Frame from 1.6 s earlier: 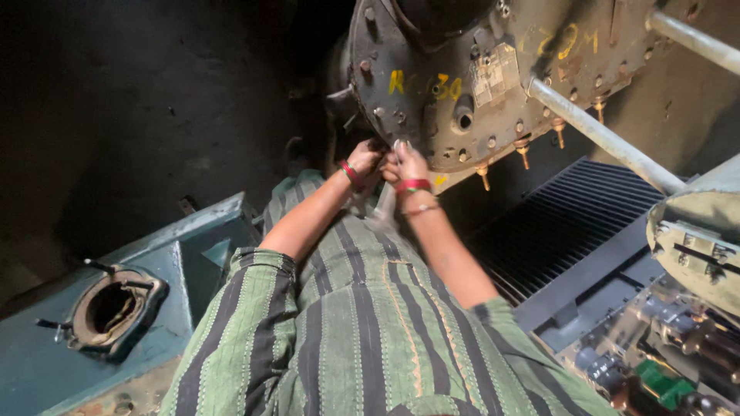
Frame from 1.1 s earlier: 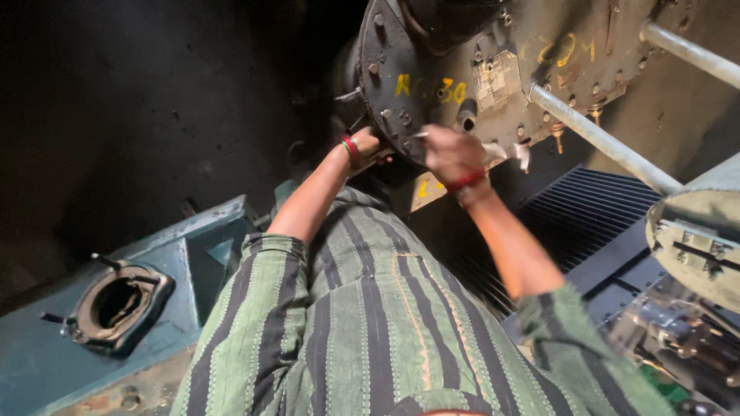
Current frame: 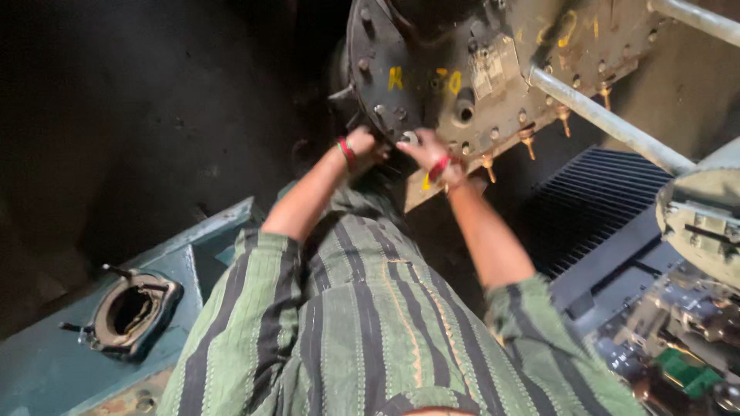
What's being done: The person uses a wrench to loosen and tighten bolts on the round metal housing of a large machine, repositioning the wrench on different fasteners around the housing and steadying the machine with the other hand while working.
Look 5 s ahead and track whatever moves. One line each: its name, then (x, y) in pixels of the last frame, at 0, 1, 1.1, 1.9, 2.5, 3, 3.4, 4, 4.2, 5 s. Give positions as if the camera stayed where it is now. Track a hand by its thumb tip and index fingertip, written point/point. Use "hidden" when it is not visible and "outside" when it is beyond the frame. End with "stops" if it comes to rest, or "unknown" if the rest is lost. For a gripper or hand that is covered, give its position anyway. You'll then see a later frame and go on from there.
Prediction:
silver double open-ended wrench: (443, 162) (363, 161) (364, 155) (438, 150) (422, 137) (417, 148) (416, 151) (413, 154) stops
silver double open-ended wrench: hidden hidden hidden hidden hidden (355, 161) (373, 169) stops
left hand: (399, 139)/(403, 136) (386, 125)/(393, 118) (375, 114)/(385, 108) (399, 144)/(410, 125) (389, 139)/(392, 140) (380, 124)/(389, 131) (392, 143)/(401, 137) (392, 133)/(393, 137) (387, 127)/(392, 131) (380, 135)/(391, 125)
right hand: (392, 131)/(399, 139) (409, 121)/(385, 121) (412, 121)/(388, 117) (397, 119)/(415, 126) (396, 125)/(398, 126) (396, 132)/(397, 126) (393, 132)/(395, 124) (386, 133)/(394, 125) stops

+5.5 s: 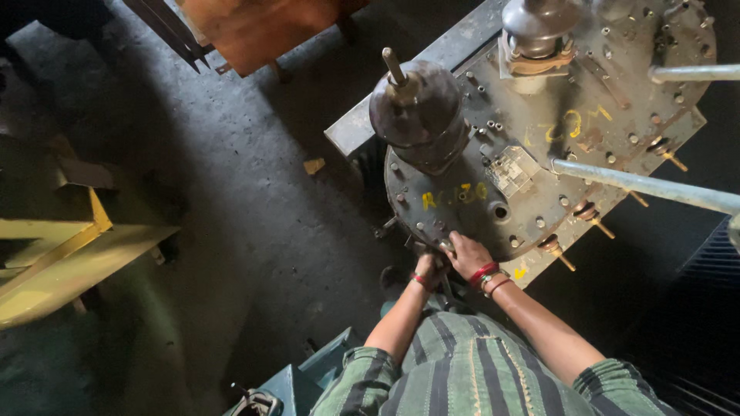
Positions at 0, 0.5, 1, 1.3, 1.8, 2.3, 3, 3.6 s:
silver double open-ended wrench: (476, 262) (470, 272) (493, 312) (481, 298) (489, 313) (466, 304) (466, 297) (471, 303)
silver double open-ended wrench: (446, 287) (442, 288) (413, 253) (396, 233) (404, 313) (419, 316) (456, 311) (487, 306)
left hand: (443, 238)/(451, 236) (443, 235)/(449, 240) (411, 244)/(407, 246) (447, 214)/(436, 205) (431, 267)/(429, 279) (447, 286)/(449, 283) (472, 299)/(478, 300) (482, 291)/(492, 295)
right hand: (441, 246)/(451, 240) (437, 249)/(450, 241) (496, 267)/(486, 279) (474, 296)/(469, 300) (485, 315)/(476, 316) (463, 308)/(452, 311) (461, 299)/(447, 308) (480, 301)/(459, 332)

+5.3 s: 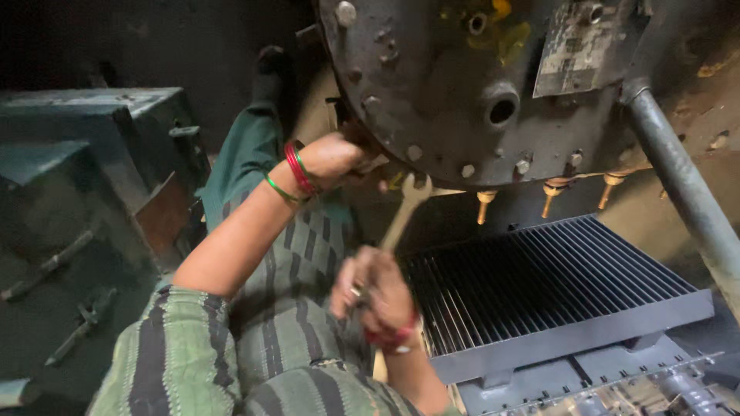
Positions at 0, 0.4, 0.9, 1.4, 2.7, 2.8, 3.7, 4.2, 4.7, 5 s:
silver double open-ended wrench: (391, 237) (330, 164) (472, 214) (317, 197) (330, 174) (334, 178) outside stops
silver double open-ended wrench: (368, 168) (387, 190) hidden hidden hidden hidden (292, 173) (330, 180) (322, 141) (338, 109)
left hand: (385, 154)/(392, 156) (386, 166)/(393, 166) (403, 151)/(412, 161) (396, 174)/(406, 168) (395, 170)/(408, 166) (393, 171)/(404, 167) (329, 189)/(333, 183) (382, 185)/(396, 169) (384, 143)/(388, 128) (377, 117)/(399, 96)
right hand: (390, 258)/(368, 285) (358, 174)/(318, 181) (498, 248)/(488, 258) (319, 231)/(313, 222) (330, 210)/(324, 203) (339, 212)/(328, 209) (410, 158)/(427, 151) (355, 164)/(353, 153) (377, 138)/(364, 117) (393, 110)/(386, 78)

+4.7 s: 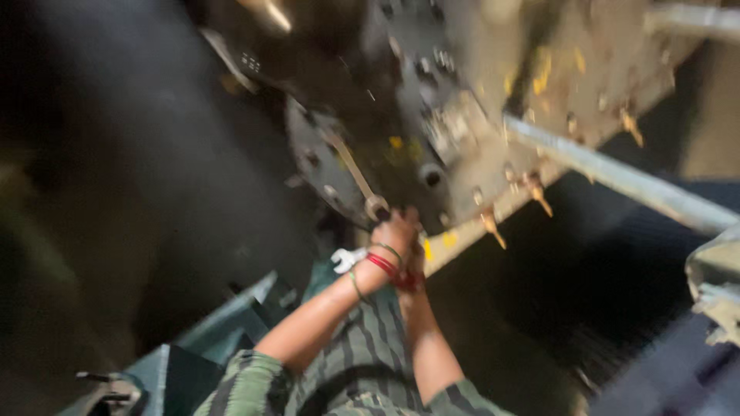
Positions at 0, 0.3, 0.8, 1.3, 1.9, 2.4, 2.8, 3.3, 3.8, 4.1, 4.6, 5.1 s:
silver double open-ended wrench: (372, 252) (372, 227) (371, 208) (368, 203) (365, 205) stops
left hand: (411, 230)/(408, 219) (398, 217)/(403, 198) (394, 198)/(395, 182) (395, 201)/(400, 181) (389, 203)/(396, 179) (387, 201)/(393, 178) (386, 203)/(392, 177) (386, 203)/(393, 180) stops
right hand: (405, 230)/(389, 222) (405, 208)/(389, 193) (373, 216)/(377, 197) (378, 210)/(377, 194) (378, 214)/(376, 201) (380, 215)/(376, 203) (381, 214)/(377, 202) (382, 214)/(378, 203) (385, 215)/(381, 206) stops

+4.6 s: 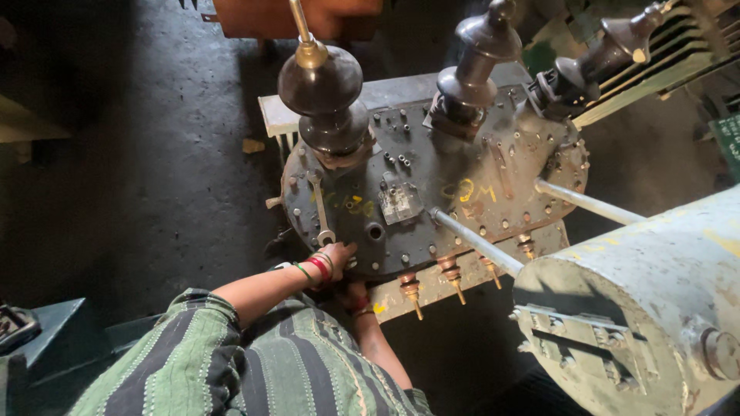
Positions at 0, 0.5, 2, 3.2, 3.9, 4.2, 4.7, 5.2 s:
silver double open-ended wrench: (320, 208) (320, 208) (320, 208) (358, 317) (366, 326) (371, 319) (373, 304) (415, 268)
silver double open-ended wrench: (317, 266) (316, 268) hidden (339, 329) (325, 328) (320, 328) (352, 318) (351, 307)
left hand: (338, 272)/(350, 253) (337, 271)/(348, 255) (323, 277)/(318, 263) (366, 294)/(372, 296) (339, 298)/(341, 294) (331, 303)/(326, 284) (366, 284)/(375, 288) (368, 276)/(373, 260)
right hand: (331, 279)/(330, 272) (331, 279)/(330, 273) (336, 215)/(347, 206) (353, 330)/(343, 334) (367, 339)/(352, 351) (370, 324)/(362, 341) (378, 302)/(363, 326) (423, 264)/(428, 275)

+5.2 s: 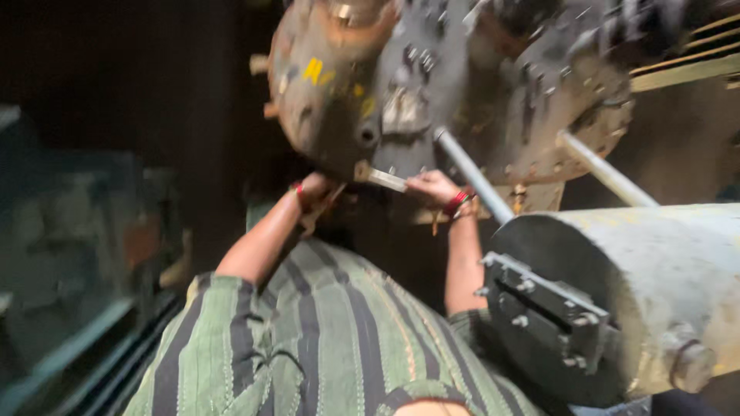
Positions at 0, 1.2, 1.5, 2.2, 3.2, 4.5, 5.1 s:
silver double open-ended wrench: (399, 185) (343, 231) (397, 204) (322, 199) (372, 150) (382, 214) (394, 172)
silver double open-ended wrench: (324, 206) (317, 226) (320, 215) hidden (320, 215) stops
left hand: (349, 179)/(359, 165) (351, 210)/(364, 216) (355, 188)/(363, 204) (350, 186)/(358, 199) (357, 188)/(357, 200) (353, 178)/(359, 192) (350, 180)/(360, 194)
right hand: (409, 184)/(410, 196) (340, 242)/(330, 246) (430, 208)/(434, 209) (285, 222)/(291, 198) (375, 110)/(382, 108) (412, 217)/(408, 212) (434, 140)/(433, 143)

